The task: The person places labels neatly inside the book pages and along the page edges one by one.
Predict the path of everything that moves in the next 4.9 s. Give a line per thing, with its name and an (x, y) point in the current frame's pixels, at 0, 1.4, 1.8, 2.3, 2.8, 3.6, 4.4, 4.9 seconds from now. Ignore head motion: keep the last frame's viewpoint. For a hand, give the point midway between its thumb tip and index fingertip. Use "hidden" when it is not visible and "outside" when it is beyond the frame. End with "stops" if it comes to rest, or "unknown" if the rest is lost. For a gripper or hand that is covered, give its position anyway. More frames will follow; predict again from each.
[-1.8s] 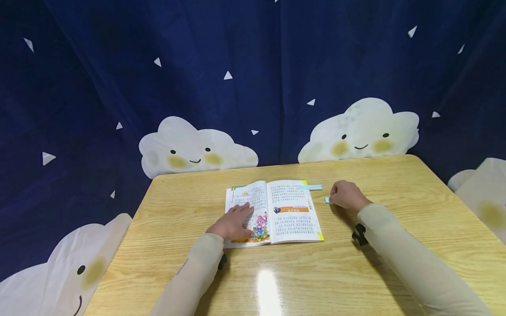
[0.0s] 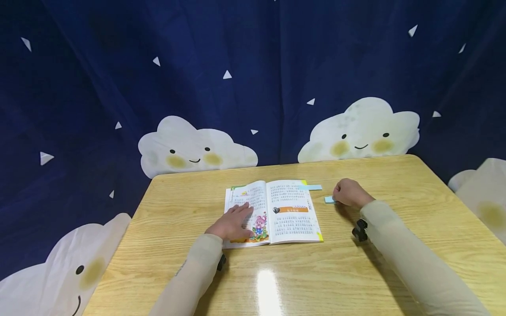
light blue sticky label: (330, 199) (330, 199) (330, 199) (314, 201) (309, 208) stops
right hand: (339, 197) (340, 197) (338, 198) (319, 199) (311, 206) stops

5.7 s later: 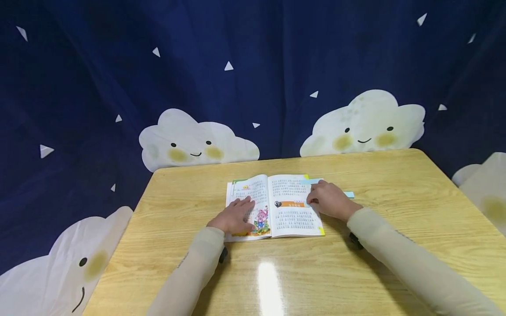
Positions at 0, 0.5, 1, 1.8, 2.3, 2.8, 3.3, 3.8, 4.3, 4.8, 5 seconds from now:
right hand: (312, 203) (309, 206) (313, 207) (318, 215) (321, 207) (322, 203) (341, 185) (344, 187) (343, 188) (340, 191) (341, 193)

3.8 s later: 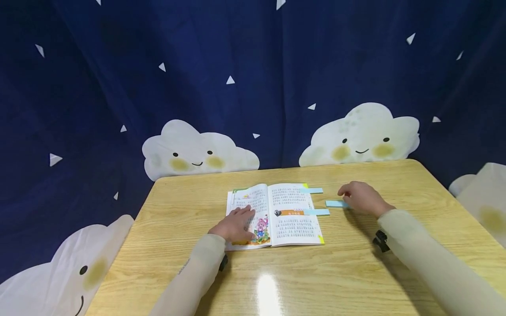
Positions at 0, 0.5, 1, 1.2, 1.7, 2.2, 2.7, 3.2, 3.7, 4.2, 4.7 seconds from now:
right hand: (342, 195) (341, 196) (339, 199) (339, 201) (340, 202) (343, 202) (344, 201) (340, 202) (341, 201) (339, 201) (334, 205)

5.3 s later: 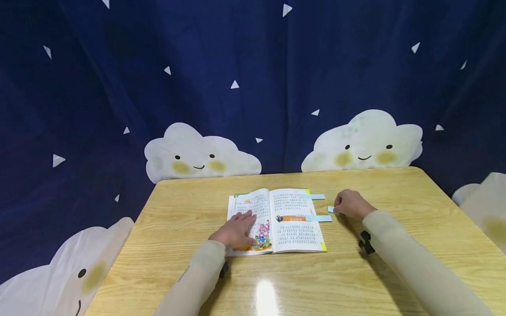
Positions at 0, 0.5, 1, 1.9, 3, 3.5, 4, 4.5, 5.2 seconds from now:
light blue sticky label: (332, 209) (332, 209) (332, 209) (333, 209) (334, 209) (333, 208) (333, 209) (334, 208) (316, 234)
right hand: (337, 211) (338, 211) (341, 210) (343, 208) (343, 208) (343, 209) (344, 208) (341, 208) (321, 232)

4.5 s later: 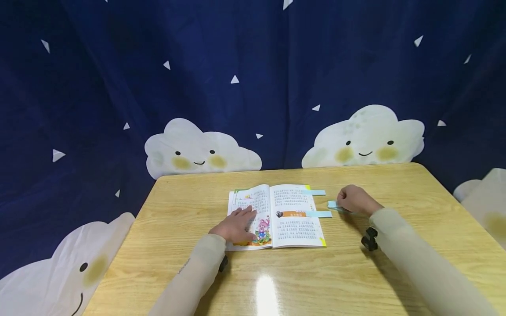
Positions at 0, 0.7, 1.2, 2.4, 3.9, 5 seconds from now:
light blue sticky label: (334, 205) (315, 230) (315, 233) (314, 233) (314, 233) (323, 234)
right hand: (341, 204) (321, 228) (322, 232) (322, 233) (317, 242) (327, 232)

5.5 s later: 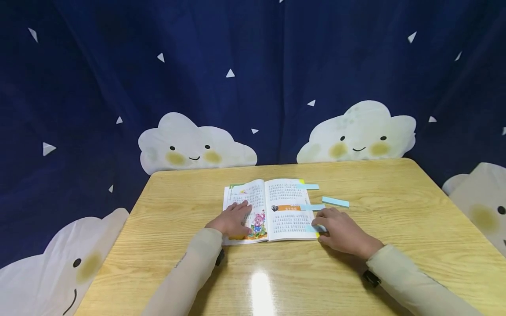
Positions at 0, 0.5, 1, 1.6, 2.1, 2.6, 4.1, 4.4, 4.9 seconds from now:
right hand: (318, 232) (320, 231) (322, 226) (314, 231) (320, 236) (320, 233) (311, 202) (312, 199) (300, 198)

